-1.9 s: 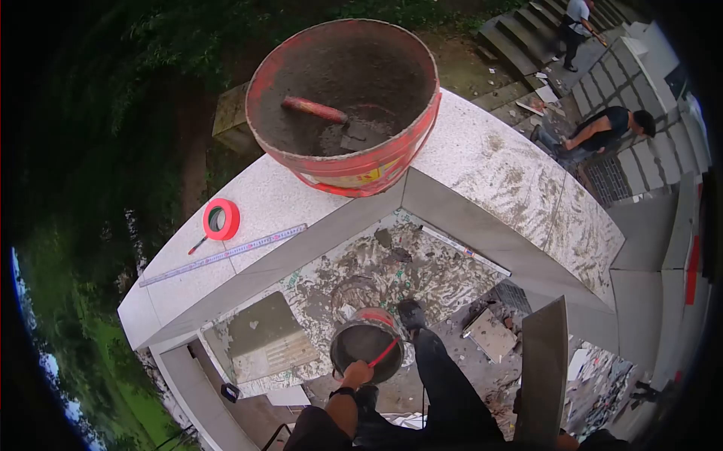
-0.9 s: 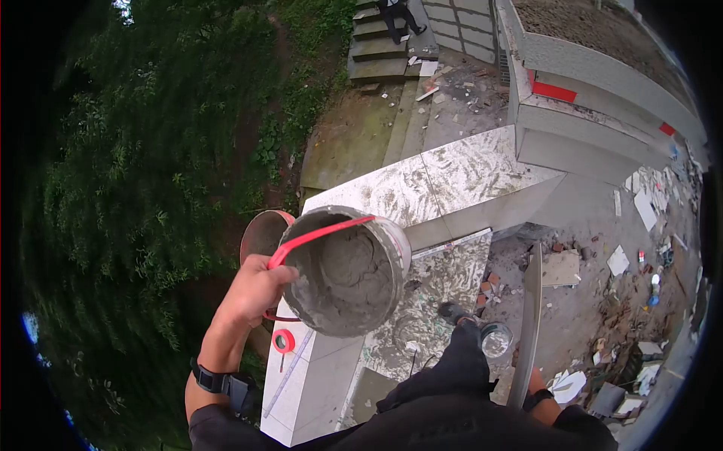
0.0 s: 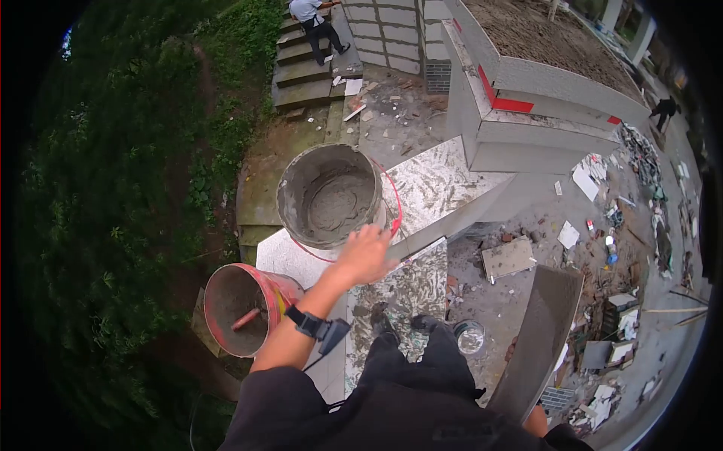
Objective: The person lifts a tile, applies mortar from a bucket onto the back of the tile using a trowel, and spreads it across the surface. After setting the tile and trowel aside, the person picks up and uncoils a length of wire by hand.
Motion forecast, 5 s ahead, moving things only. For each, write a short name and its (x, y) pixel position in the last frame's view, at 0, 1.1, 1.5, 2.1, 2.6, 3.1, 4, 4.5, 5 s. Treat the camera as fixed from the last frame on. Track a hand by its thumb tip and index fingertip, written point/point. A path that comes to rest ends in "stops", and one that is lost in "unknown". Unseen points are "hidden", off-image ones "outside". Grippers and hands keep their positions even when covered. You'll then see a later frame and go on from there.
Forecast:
large tile with square cutout: (539, 341) (406, 303) (327, 258) (283, 262) (330, 146) (343, 194) (349, 198) (304, 181) (304, 181)
left hand: (393, 260)/(385, 235) (179, 278)/(199, 290) (125, 270)/(140, 272) (84, 266)/(100, 268) (116, 124)/(131, 127) (234, 143)/(224, 157) (290, 193)/(282, 182) (222, 363)/(224, 363) (243, 370)/(246, 369)
right hand: (527, 371)/(516, 378) (417, 259)/(427, 269) (340, 203)/(355, 205) (498, 274)/(498, 235) (480, 172)/(477, 175) (428, 140)/(430, 157) (420, 157)/(425, 172) (241, 271)/(247, 271) (240, 319)/(251, 318)

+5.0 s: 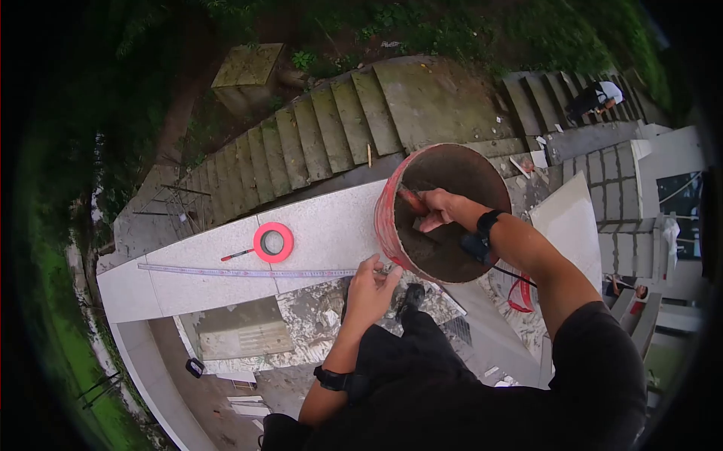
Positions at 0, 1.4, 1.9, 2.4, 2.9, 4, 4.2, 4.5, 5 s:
large tile with square cutout: (568, 235) (560, 265) (551, 256) (394, 214) (391, 213) (410, 208) (408, 207) stops
trowel with red handle: (425, 212) (579, 356) (605, 338) (544, 191) (541, 178) (550, 268) (557, 271) (558, 268) (581, 284)
left hand: (397, 271)/(376, 255) (564, 207)/(550, 190) (534, 227)/(515, 219) (284, 292)/(276, 296) (286, 293)/(260, 295) (398, 215)/(379, 198) unknown
right hand: (418, 197)/(419, 209) (583, 351)/(583, 353) (606, 337)/(607, 333) (540, 216)/(543, 212) (535, 206)/(541, 204) (555, 280)/(554, 280) (558, 281)/(559, 285) (557, 279)/(557, 284) (583, 294)/(584, 301)

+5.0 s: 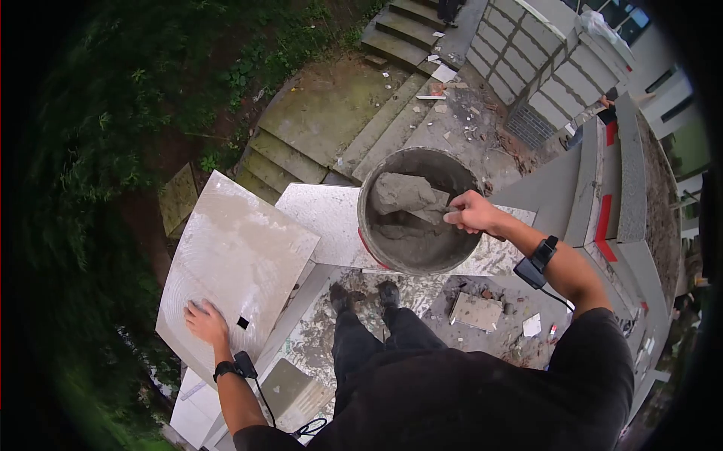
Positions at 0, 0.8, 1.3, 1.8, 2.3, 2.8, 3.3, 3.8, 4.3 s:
large tile with square cutout: (235, 276) (211, 304) (230, 284) (239, 271) (238, 270) (229, 276) (207, 313) (221, 297) (242, 280)
trowel with red handle: (435, 210) (218, 276) (432, 206) (412, 218) (405, 219) (426, 220) (221, 315) (212, 285) (418, 193)
left hand: (204, 302)/(188, 302) (197, 313)/(182, 311) (199, 310)/(185, 307) (200, 307)/(187, 302) (200, 306)/(187, 301) (201, 310)/(186, 306) (207, 379)/(193, 383) (211, 374)/(200, 380) (210, 366)/(200, 377)
right hand: (448, 219)/(460, 224) (250, 306)/(248, 295) (458, 230)/(465, 217) (419, 229)/(429, 231) (405, 229)/(410, 233) (432, 227)/(440, 232) (245, 343)/(236, 327) (255, 338)/(249, 317) (439, 200)/(439, 194)

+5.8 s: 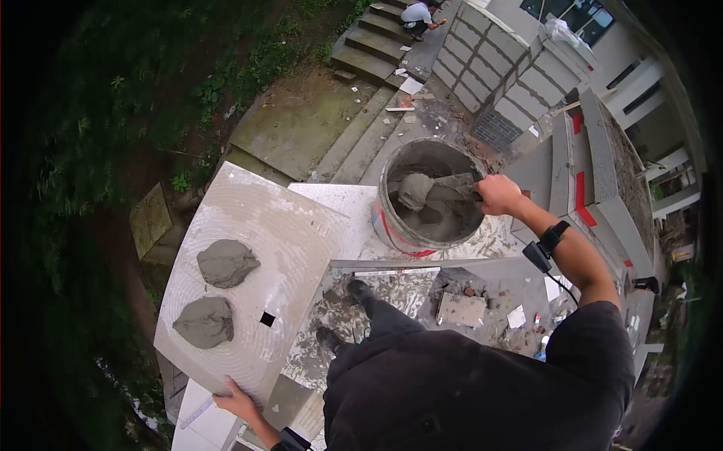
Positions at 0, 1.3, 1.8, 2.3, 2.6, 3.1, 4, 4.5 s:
large tile with square cutout: (249, 280) (250, 286) (248, 282) (240, 287) (232, 304) (225, 318) (245, 290) (245, 289)
trowel with red handle: (461, 189) (416, 193) (437, 186) (430, 171) (246, 269) (249, 250) (349, 306) (325, 260)
right hand: (481, 203)/(484, 197) (430, 198)/(428, 196) (458, 187)/(454, 182) (463, 196)/(462, 186) (294, 286)/(290, 272) (281, 307)/(292, 293) (368, 311)/(370, 307) (340, 282)/(354, 283)

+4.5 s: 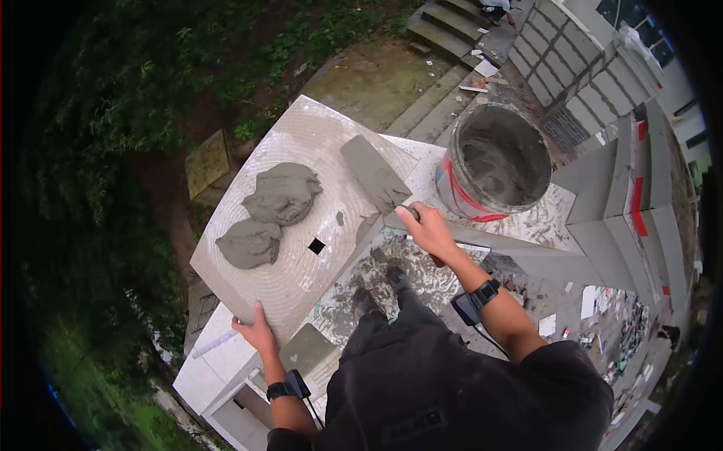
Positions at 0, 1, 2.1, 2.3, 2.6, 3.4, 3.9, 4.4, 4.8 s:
large tile with square cutout: (299, 216) (297, 216) (297, 219) (293, 223) (275, 241) (256, 259) (256, 256) (253, 265) (245, 268)
trowel with red handle: (390, 192) (454, 209) (389, 291) (394, 257) (320, 252) (323, 188) (264, 241) (248, 267) (229, 275)
left hand: (257, 304)/(237, 315) (257, 305)/(237, 314) (257, 305)/(237, 315) (255, 305)/(236, 314) (248, 315)/(240, 313) (244, 319)/(240, 312) (243, 319)/(238, 314) (243, 322)/(239, 315) (255, 337)/(256, 329)
right hand: (402, 215)/(413, 221) (465, 233)/(474, 236) (402, 295)/(397, 308) (407, 261)/(400, 274) (329, 254)/(343, 257) (343, 202)/(346, 194) (265, 239)/(275, 245) (262, 277)/(263, 267) (227, 272)/(237, 273)

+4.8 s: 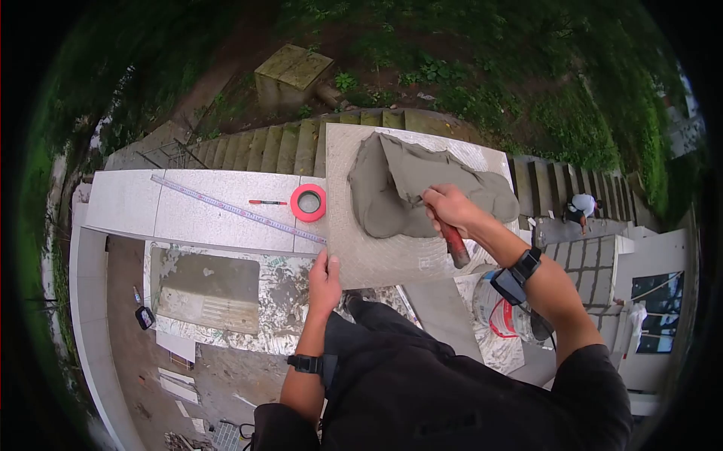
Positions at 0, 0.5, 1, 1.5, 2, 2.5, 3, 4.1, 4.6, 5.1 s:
large tile with square cutout: (416, 205) (412, 206) (410, 207) (413, 210) (421, 201) (434, 204) (434, 207) (431, 202) (425, 205) (423, 205)
trowel with red handle: (418, 197) (417, 244) (423, 281) (468, 197) (480, 205) (522, 241) (524, 245) (488, 198) (423, 194) (392, 195)
left hand: (334, 257)/(334, 248) (329, 259)/(332, 255) (329, 270)/(330, 273) (328, 270)/(332, 271) (330, 272)/(333, 275) (329, 270)/(330, 278) (332, 269)/(331, 280) (336, 268)/(334, 277) (330, 271)/(329, 269) (328, 272)/(328, 271)
right hand: (425, 195)/(427, 205) (426, 249)/(432, 248) (439, 284)/(446, 286) (474, 212)/(480, 214) (489, 216)/(491, 215) (528, 248)/(525, 253) (526, 246)/(523, 253) (495, 200)/(491, 210) (430, 195)/(431, 206) (407, 194)/(413, 197)

